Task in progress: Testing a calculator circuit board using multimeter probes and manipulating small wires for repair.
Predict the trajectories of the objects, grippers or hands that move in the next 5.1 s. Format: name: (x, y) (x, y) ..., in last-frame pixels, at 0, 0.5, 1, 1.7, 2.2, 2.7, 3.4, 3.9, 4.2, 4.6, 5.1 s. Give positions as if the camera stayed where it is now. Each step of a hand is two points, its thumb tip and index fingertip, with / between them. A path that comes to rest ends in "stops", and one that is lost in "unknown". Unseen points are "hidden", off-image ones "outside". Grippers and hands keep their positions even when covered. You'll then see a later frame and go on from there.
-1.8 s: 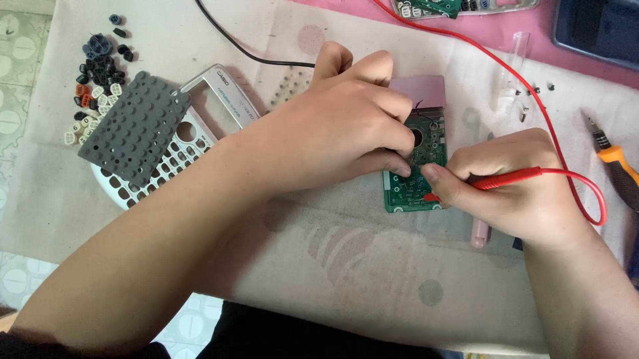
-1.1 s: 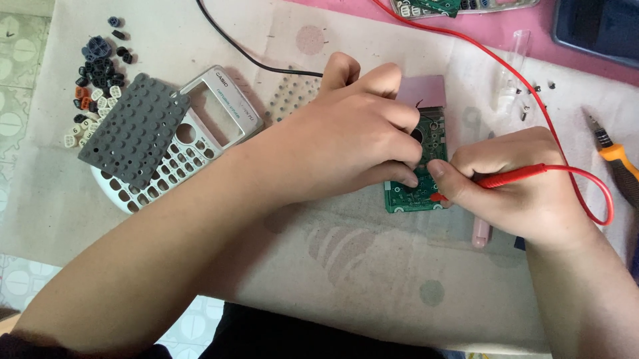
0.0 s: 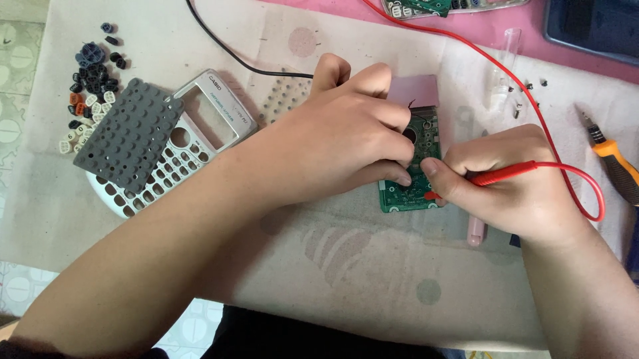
red multimeter probe: (482, 178) (478, 185) (516, 162) (513, 137) (519, 127) (524, 129) (517, 136) (514, 139) stops
black multimeter probe: hidden hidden hidden (384, 118) (380, 102) (382, 104) (383, 125) stops
left hand: (415, 181)/(375, 178) (418, 182)/(371, 175) (425, 180)/(397, 180) (422, 128)/(395, 129) (416, 108)/(392, 119) (416, 112)/(396, 120) (417, 132)/(402, 136) (412, 137)/(399, 138) stops
right hand: (428, 163)/(468, 210) (423, 166)/(469, 209) (449, 143)/(468, 191) (468, 105)/(461, 154) (482, 87)/(473, 158) (485, 88)/(479, 159) (476, 101)/(471, 156) (472, 106)/(503, 162) (474, 106)/(497, 160) (469, 109)/(478, 163) (468, 111)/(496, 162)

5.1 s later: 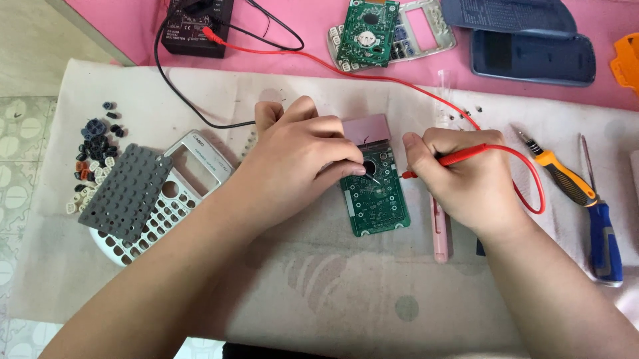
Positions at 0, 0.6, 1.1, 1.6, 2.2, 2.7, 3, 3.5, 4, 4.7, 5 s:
red multimeter probe: (446, 160) (447, 159) (443, 171) (434, 171) (434, 171) (434, 171) (433, 172) (420, 175) stops
black multimeter probe: (339, 161) (334, 160) (337, 160) (334, 158) (336, 162) (328, 152) (325, 155) (316, 157) (311, 153) (318, 158) (317, 159)
left hand: (365, 165)/(355, 170) (362, 161)/(350, 169) (362, 161)/(351, 172) (359, 161)/(345, 169) (361, 164)/(344, 174) (355, 154)/(334, 167) (349, 156)/(332, 171) (341, 157)/(324, 173) (333, 157)/(323, 170) (338, 163)/(327, 173) (341, 165)/(324, 175)
right hand: (409, 139)/(439, 179) (410, 137)/(440, 180) (398, 149)/(424, 193) (394, 149)/(422, 190) (394, 150)/(422, 189) (395, 150)/(420, 191) (392, 154)/(409, 188) (385, 158)/(379, 183) (379, 167)/(378, 192) (381, 165)/(376, 190) (383, 164)/(379, 189)

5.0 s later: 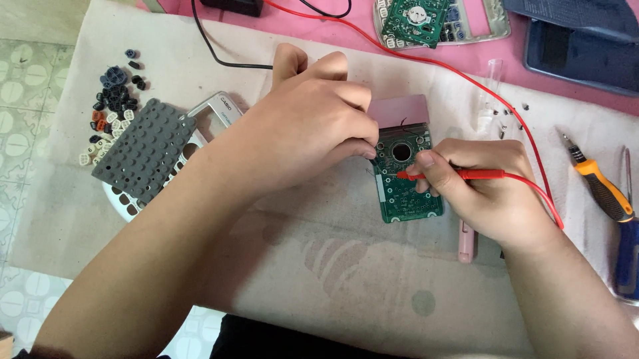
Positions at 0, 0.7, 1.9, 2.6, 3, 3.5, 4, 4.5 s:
red multimeter probe: (459, 175) (459, 168) (439, 159) (438, 157) (461, 153) (455, 157) (451, 160) (472, 152)
black multimeter probe: (354, 141) (348, 124) (346, 117) (346, 116) (353, 126) (352, 127) (349, 126) (353, 138)
left hand: (380, 150)/(359, 159) (368, 119)/(340, 143) (362, 111)/(339, 133) (364, 110)/(328, 133) (372, 125)/(356, 146) (371, 127)/(352, 147) (372, 134)/(343, 145) (376, 150)/(359, 162)
right hand: (425, 154)/(414, 181) (424, 151)/(417, 179) (416, 154)/(397, 152) (416, 150)/(398, 149) (434, 141)/(417, 156) (427, 145)/(411, 158) (426, 148)/(408, 162) (446, 137)/(429, 165)

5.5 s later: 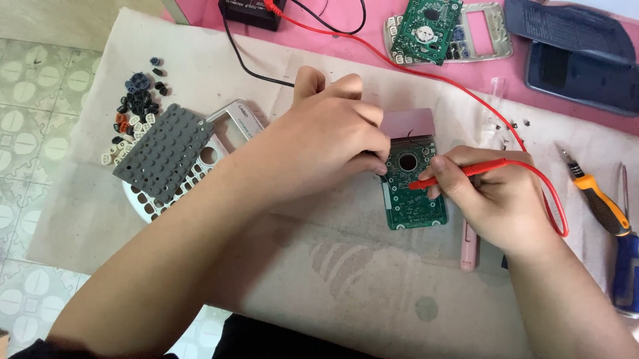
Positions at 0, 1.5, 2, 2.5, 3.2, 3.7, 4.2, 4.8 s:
black multimeter probe: (366, 154) (378, 158) (378, 159) (376, 165) (379, 168) (382, 170) (382, 169) (385, 173)
left hand: (391, 171)/(368, 177) (400, 169)/(368, 174) (399, 170)/(367, 177) (398, 172)/(371, 186) (401, 178)/(374, 186) (403, 181)/(377, 184) (401, 178)/(371, 182) (407, 186)/(376, 184)
right hand: (438, 161)/(422, 184) (444, 153)/(430, 184) (447, 152)/(434, 185) (442, 158)/(434, 193) (441, 160)/(431, 189) (443, 161)/(436, 194) stops

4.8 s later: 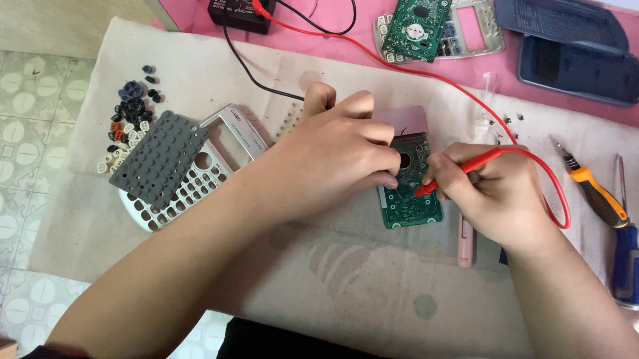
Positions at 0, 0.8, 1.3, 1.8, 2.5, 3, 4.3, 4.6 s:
red multimeter probe: (463, 168) (457, 174) (457, 174) (478, 158) (468, 165) (467, 167) (614, 80) (514, 132)
black multimeter probe: (377, 172) (378, 174) (379, 176) (378, 175) (384, 172) (386, 173) (376, 90) (357, 104)
left hand: (400, 183)/(369, 183) (400, 187)/(372, 189) (400, 190)/(375, 191) (399, 187)/(370, 188) (403, 186)/(375, 183) (405, 186)/(378, 185) (366, 102)/(388, 72) (360, 118)/(380, 86)
right hand: (436, 156)/(433, 194) (429, 164)/(426, 196) (429, 164)/(429, 197) (451, 144)/(464, 190) (442, 153)/(453, 193) (443, 155)/(464, 194) outside/(607, 82) (551, 115)/(510, 129)

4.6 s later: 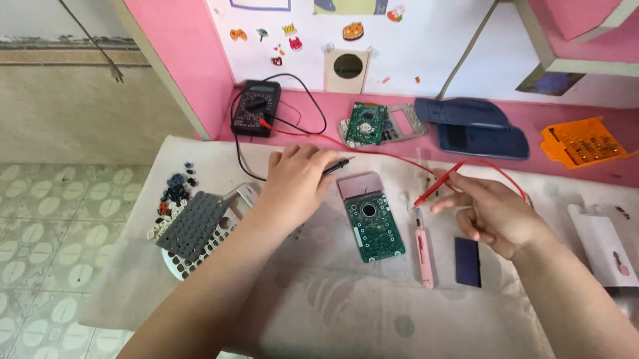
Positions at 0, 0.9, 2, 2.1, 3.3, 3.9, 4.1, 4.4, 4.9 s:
red multimeter probe: (437, 184) (425, 193) stops
green calculator circuit board with attached display: (371, 220) (371, 220) (371, 220) (371, 220) (371, 220) (369, 211) (369, 208) (376, 203) (393, 188)
left hand: (332, 178)/(344, 157) (355, 196)/(351, 197) (356, 190)/(353, 197) (356, 190)/(355, 197) (360, 193)/(355, 199) (359, 189)/(358, 197) (361, 184)/(360, 193) (367, 184)/(365, 191) (355, 165)/(356, 171)
right hand: (452, 172)/(433, 183) (397, 83)/(399, 104) unknown

